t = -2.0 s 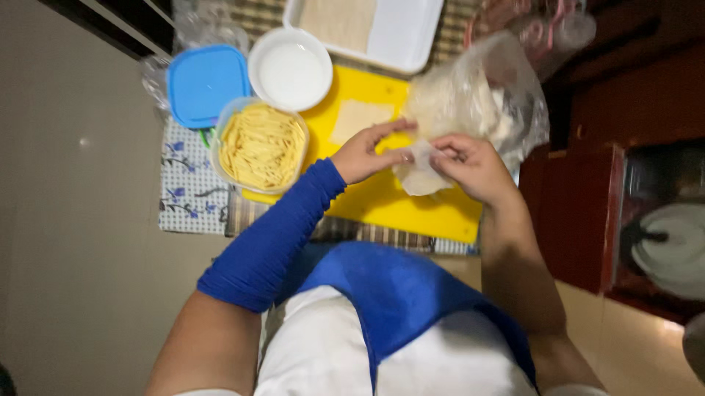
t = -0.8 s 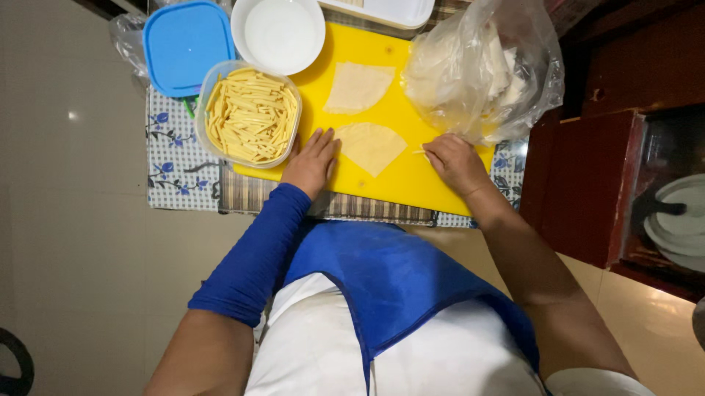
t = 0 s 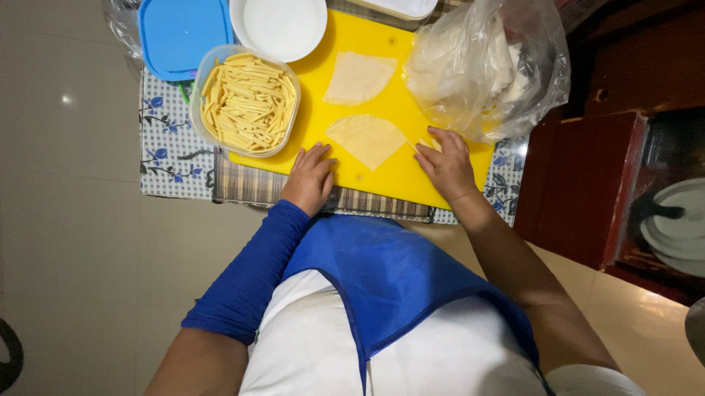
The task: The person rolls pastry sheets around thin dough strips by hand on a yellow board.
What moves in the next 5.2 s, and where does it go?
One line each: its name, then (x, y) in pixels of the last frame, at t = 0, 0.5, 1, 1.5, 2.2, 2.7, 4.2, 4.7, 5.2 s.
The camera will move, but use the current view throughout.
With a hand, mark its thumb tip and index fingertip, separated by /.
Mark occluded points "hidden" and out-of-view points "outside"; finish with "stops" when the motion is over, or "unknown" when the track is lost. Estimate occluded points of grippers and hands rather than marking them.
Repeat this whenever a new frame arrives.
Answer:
fan-shaped pastry sheet: (367, 139) (367, 139) (354, 128) (350, 125) (352, 125) (352, 125) (353, 128) (356, 127) (348, 120)
thin yellow dough strip: (411, 144) (365, 159) (367, 155) (363, 156) hidden hidden hidden hidden hidden
left hand: (330, 174)/(334, 161) (328, 173)/(332, 162) (356, 167)/(358, 155) (355, 161)/(354, 157) (358, 161)/(353, 157) (357, 165)/(353, 160) (361, 182)/(366, 155) (372, 190)/(370, 149) (377, 180)/(370, 134)
right hand: (419, 157)/(420, 147) (373, 162)/(371, 154) (375, 170)/(377, 152) (365, 161)/(369, 152) (368, 160)/(370, 156) (368, 160)/(370, 156) (371, 163)/(371, 156) (398, 151)/(398, 139) (375, 147)/(377, 139)

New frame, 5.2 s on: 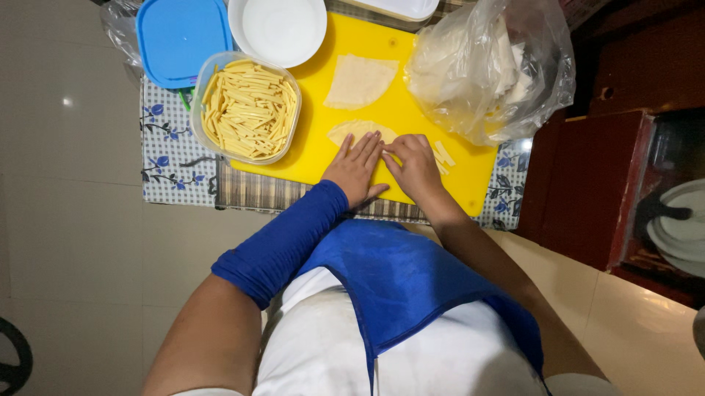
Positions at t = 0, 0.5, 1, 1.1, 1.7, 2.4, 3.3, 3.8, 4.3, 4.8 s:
fan-shaped pastry sheet: (362, 133) (356, 133) (360, 141) (363, 144) (365, 137) (366, 133) (367, 133) (365, 129) (391, 136) (409, 124)
left hand: (387, 188)/(379, 142) (380, 186)/(374, 140) (353, 189)/(359, 162) (358, 186)/(365, 158) (374, 189)/(377, 145) (375, 179)/(373, 145) (371, 173)/(373, 148) (372, 175)/(377, 143) (394, 169)/(401, 122) (423, 140)/(431, 97)
right hand: (385, 156)/(387, 148) (378, 158)/(379, 151) (368, 167)/(371, 160) (386, 162)/(391, 152) (378, 139)/(381, 120) (290, 58)/(293, 39) (377, 181)/(372, 135) (378, 165)/(378, 110) (411, 180)/(425, 133) (428, 180)/(442, 145)

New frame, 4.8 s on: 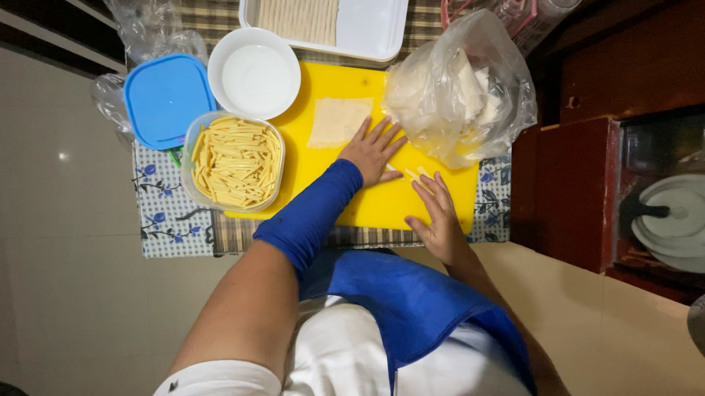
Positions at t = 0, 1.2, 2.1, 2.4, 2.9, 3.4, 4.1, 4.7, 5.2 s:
fan-shaped pastry sheet: (386, 163) (363, 24) (350, 15) (349, 14) (346, 13) (344, 12) (348, 20) stops
fan-shaped pastry sheet: (339, 120) (339, 120) (339, 120) (339, 120) (339, 120) (339, 120) (335, 119) (332, 132) (365, 178)
left hand: (400, 176)/(403, 136) (339, 187)/(326, 158) (340, 188)/(326, 159) (340, 188)/(327, 159) (340, 186)/(327, 159) (340, 188)/(327, 160) (340, 183)/(326, 158) (330, 180)/(320, 162) (339, 173)/(343, 168)
right hand: (407, 217)/(415, 183) (370, 16)/(363, 13) (341, 8)/(349, 15) (343, 4)/(347, 7) (336, 12)/(347, 0) (333, 30)/outside (353, 114)/(357, 100) (359, 139)/(361, 128) (382, 183)/(381, 175)

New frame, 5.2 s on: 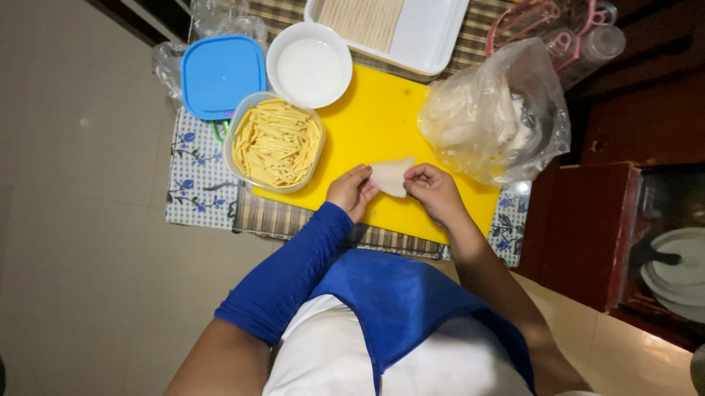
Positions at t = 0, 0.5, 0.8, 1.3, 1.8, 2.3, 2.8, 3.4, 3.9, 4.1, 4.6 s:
fan-shaped pastry sheet: (390, 177) (403, 166) (399, 174) (410, 220) (391, 176) (382, 170) stops
fan-shaped pastry sheet: (390, 177) (366, 149) (366, 149) (377, 164) (387, 127) (374, 125) stops
thin yellow dough strip: hidden hidden hidden hidden hidden hidden (459, 197) (452, 204) (393, 198) (373, 193) (375, 192)
left hand: (367, 167)/(370, 164) (395, 178)/(394, 156) (386, 174)/(387, 156) (360, 159)/(359, 140) (381, 116)/(380, 100) (370, 197)/(378, 179) (377, 210)/(381, 184) (376, 209)/(377, 184) (349, 194)/(350, 175) (346, 197)/(347, 180) (368, 202)/(370, 191)
right hand: (407, 184)/(407, 176) (411, 186)/(415, 164) (426, 173)/(420, 156) (422, 212)/(423, 207) (412, 204)/(414, 184) (397, 211)/(398, 189) (459, 208)/(465, 197) (456, 209)/(458, 207) (402, 202)/(403, 198) (381, 197)/(383, 193) (381, 204)/(382, 191)

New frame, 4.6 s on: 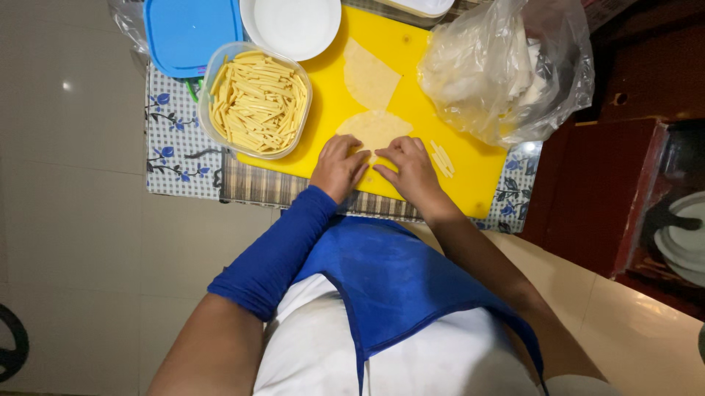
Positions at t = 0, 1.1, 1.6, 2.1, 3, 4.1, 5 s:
fan-shaped pastry sheet: (374, 130) (375, 131) (376, 131) (372, 131) (372, 130) (358, 135) (371, 147)
left hand: (364, 165)/(366, 153) (366, 163)/(365, 157) (366, 161)/(365, 157) (365, 175)/(371, 149) (384, 188)/(376, 145) (361, 171)/(366, 144) (370, 181)/(374, 143)
right hand: (378, 167)/(379, 153) (375, 159)/(379, 155) (375, 163)/(377, 156) (377, 161)/(377, 156) (402, 155)/(402, 144) (369, 159)/(372, 154) (394, 133)/(398, 118)

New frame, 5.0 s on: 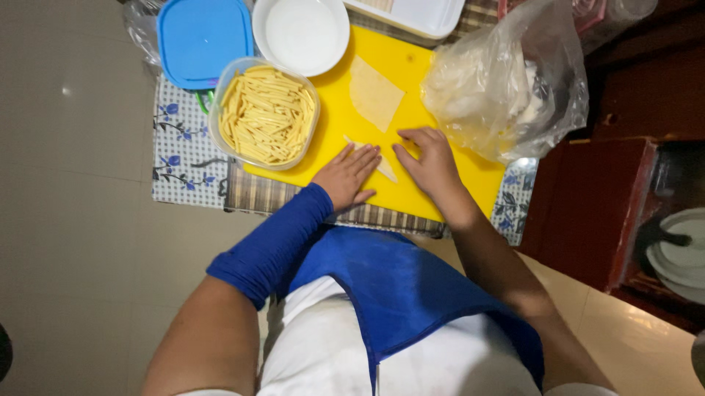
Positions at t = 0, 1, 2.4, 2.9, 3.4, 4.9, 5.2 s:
fan-shaped pastry sheet: (372, 160) (372, 152) (373, 152) (380, 156) (401, 146) outside outside
left hand: (372, 192)/(377, 155) (374, 186)/(374, 159) (373, 185)/(377, 158) (382, 194)/(388, 152) (413, 174)/(414, 120) (371, 160)/(364, 124) (370, 157)/(363, 122)
right hand: (397, 147)/(402, 133) (379, 166)/(373, 133) (381, 202)/(384, 152) (399, 203)/(409, 168) (425, 198)/(439, 167) outside outside

